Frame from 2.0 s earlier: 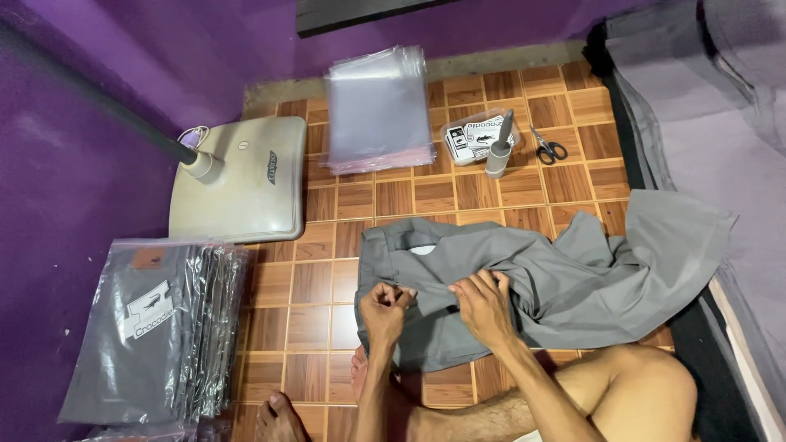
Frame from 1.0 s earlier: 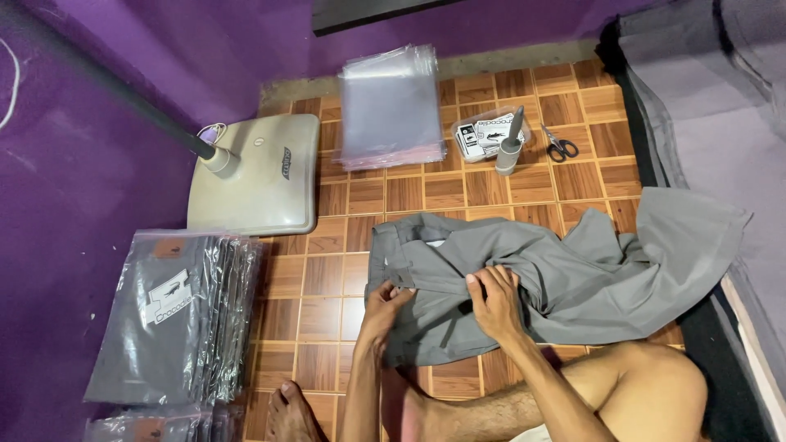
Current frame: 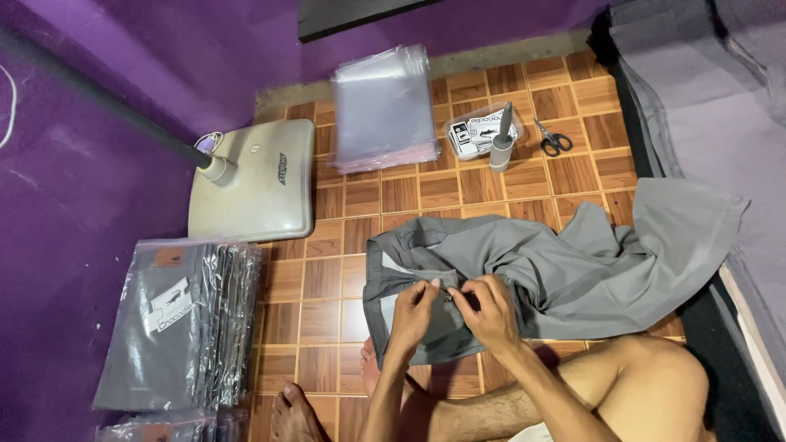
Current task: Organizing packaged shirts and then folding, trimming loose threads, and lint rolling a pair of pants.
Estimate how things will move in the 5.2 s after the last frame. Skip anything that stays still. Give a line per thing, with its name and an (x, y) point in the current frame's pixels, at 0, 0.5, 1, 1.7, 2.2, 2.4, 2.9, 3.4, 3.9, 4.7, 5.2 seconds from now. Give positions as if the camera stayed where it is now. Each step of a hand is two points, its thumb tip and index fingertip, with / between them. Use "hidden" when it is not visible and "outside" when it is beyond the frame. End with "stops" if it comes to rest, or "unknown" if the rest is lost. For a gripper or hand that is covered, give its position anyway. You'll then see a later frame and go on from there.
left hand: (437, 284)/(436, 303) (440, 289)/(441, 295) (432, 281)/(429, 305) (423, 281)/(429, 300) (412, 279)/(415, 300) (453, 316)/(439, 303) (447, 301)/(446, 292) (434, 290)/(438, 297) (428, 280)/(421, 285) (422, 325)/(416, 323) (373, 274)/(376, 280)
right hand: (451, 288)/(463, 289) (451, 288)/(451, 293) (446, 301)/(449, 299) (448, 304)/(452, 305) (457, 302)/(451, 303) (461, 302)/(454, 299) (463, 298)/(455, 294) (458, 298)/(454, 294) (453, 291)/(453, 279) (494, 262)/(494, 259) (459, 306)/(469, 310)

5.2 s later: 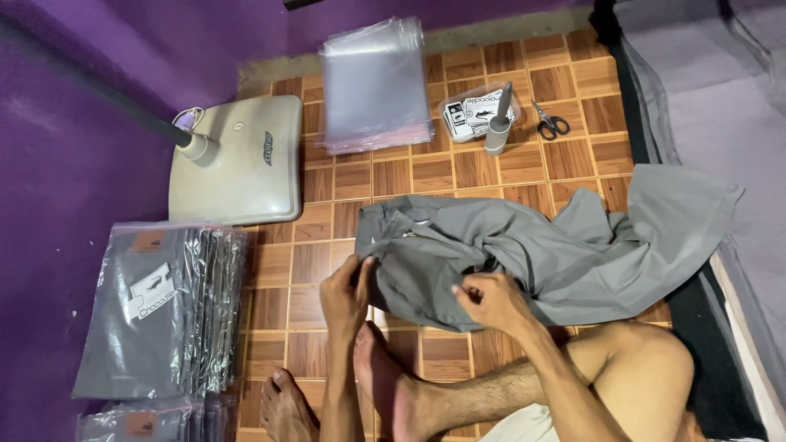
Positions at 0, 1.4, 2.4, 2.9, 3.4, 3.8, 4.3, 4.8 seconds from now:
left hand: (371, 260)/(374, 265) (322, 261)/(313, 235) (341, 259)/(342, 284) (345, 262)/(347, 283) (383, 252)/(392, 274) (430, 261)/(435, 275) (475, 312)/(453, 286) (452, 292)/(461, 276)
right hand: (457, 292)/(467, 296) (481, 258)/(475, 267) (481, 264)/(481, 270) (488, 263)/(489, 268) (484, 262)/(492, 233) (471, 273)/(463, 252) (456, 293)/(463, 277) (471, 272)/(464, 266)

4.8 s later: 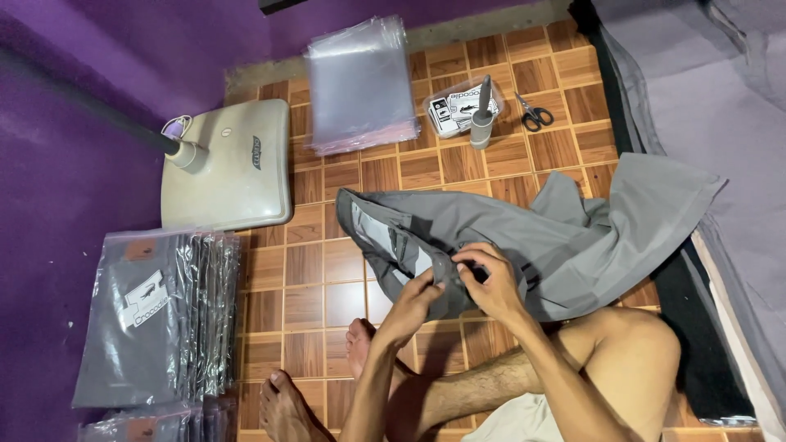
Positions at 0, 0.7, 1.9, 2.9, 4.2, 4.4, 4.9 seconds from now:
left hand: (441, 286)/(450, 269) (434, 282)/(443, 277) (412, 283)/(415, 276) (409, 274)/(399, 281) (436, 301)/(442, 276) (436, 294)/(441, 280) (436, 277)/(432, 291)
right hand: (460, 265)/(452, 259) (446, 275)/(450, 274) (431, 288)/(427, 279) (489, 246)/(473, 239) (442, 277)/(445, 277) (450, 276)/(455, 282) (444, 278)/(455, 295)

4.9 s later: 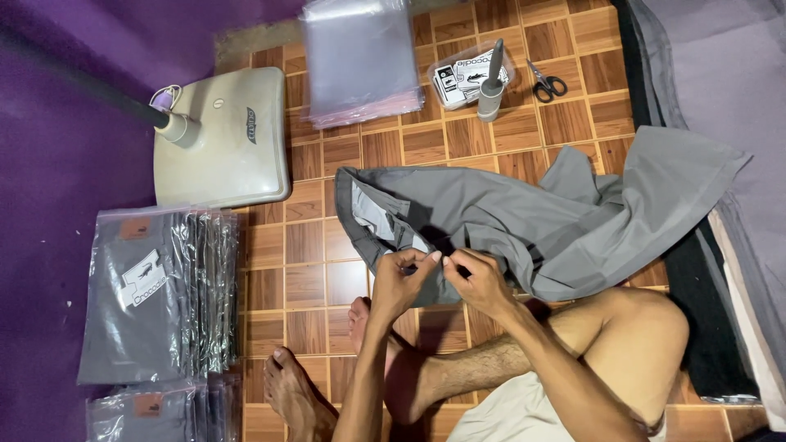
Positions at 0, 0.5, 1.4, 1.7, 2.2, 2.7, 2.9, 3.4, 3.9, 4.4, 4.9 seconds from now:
gray pants: (528, 225) (528, 225) (523, 220) (522, 222) (531, 220) (509, 222) (480, 225) (479, 226) (476, 224) stops
left hand: (438, 257)/(434, 271) (438, 257)/(433, 272) (432, 255)/(429, 271) (432, 257)/(435, 262) (422, 261)/(408, 224) (327, 244)/(299, 218) (265, 231)/(229, 211) (368, 251)/(349, 226) (374, 252)/(353, 232) stops
right hand: (447, 257)/(458, 275) (447, 254)/(450, 255) (638, 265)/(624, 279) (602, 293)/(585, 321) (490, 247)/(485, 234) (482, 267)/(493, 209) (492, 257)/(492, 237) (499, 254)/(494, 249) (489, 245)/(493, 230) stops

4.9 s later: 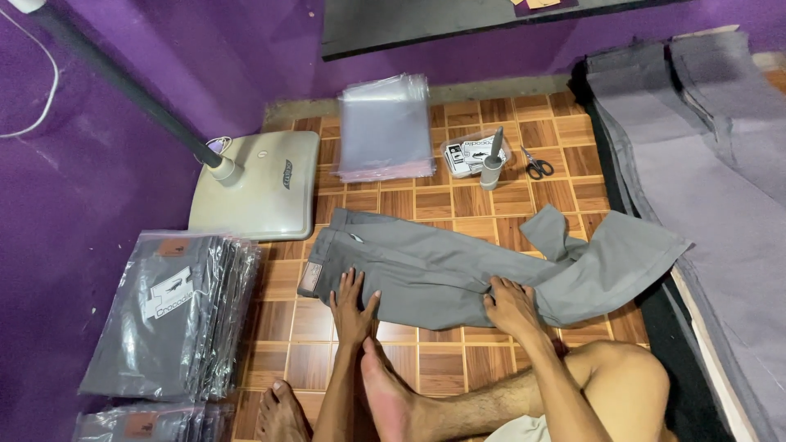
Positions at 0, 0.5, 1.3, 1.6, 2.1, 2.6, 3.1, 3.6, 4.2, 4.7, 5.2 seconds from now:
gray pants: (473, 275) (472, 276) (473, 277) (474, 277) (475, 276) (477, 277) (476, 276) (474, 274) (467, 291) (447, 295) (436, 291)
left hand: (380, 292)/(364, 273) (379, 293)/(363, 274) (381, 293)/(364, 274) (381, 293)/(364, 273) (382, 293)/(365, 273) (382, 292)/(366, 273) (383, 292)/(367, 272) (381, 292)/(361, 272) (378, 300)/(359, 286) (358, 300)/(351, 323) (336, 288)/(340, 293)
right hand: (487, 297)/(491, 284) (487, 297)/(490, 285) (488, 298)/(491, 287) (488, 298)/(490, 286) (488, 298)/(491, 287) (490, 298)/(492, 287) (490, 297)/(492, 287) (504, 299)/(496, 287) (476, 313)/(477, 318) (468, 350)/(471, 332) (457, 338)/(450, 325)

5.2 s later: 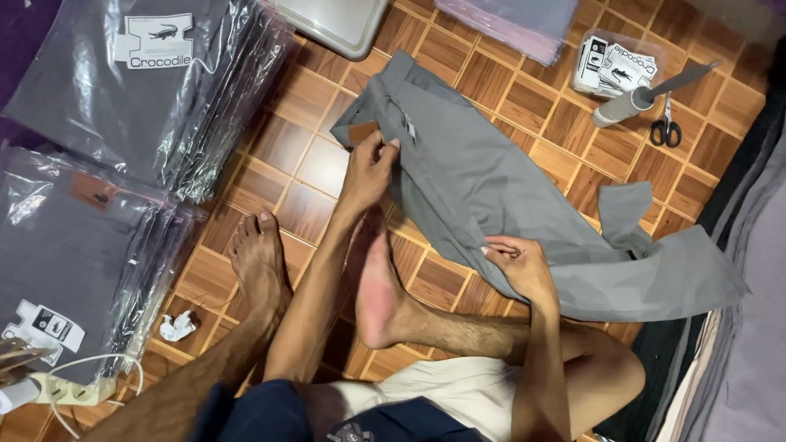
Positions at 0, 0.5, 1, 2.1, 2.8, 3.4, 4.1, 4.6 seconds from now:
gray pants: (501, 206) (507, 207) (507, 206) (505, 203) (504, 203) (507, 207) (484, 205) (480, 209)
left hand: (396, 146)/(395, 153) (421, 159)/(401, 152) (415, 169)/(397, 180) (472, 213)/(482, 191) (457, 251)/(466, 182) (454, 197)/(444, 195) (451, 152)/(442, 142) (490, 223)/(455, 233)
right hand: (485, 256)/(483, 240) (486, 258)/(485, 250) (485, 239)/(488, 262) (495, 257)/(498, 256) (514, 275)/(523, 275) (506, 278)/(517, 268) (451, 314)/(457, 288) (472, 254)/(477, 249)

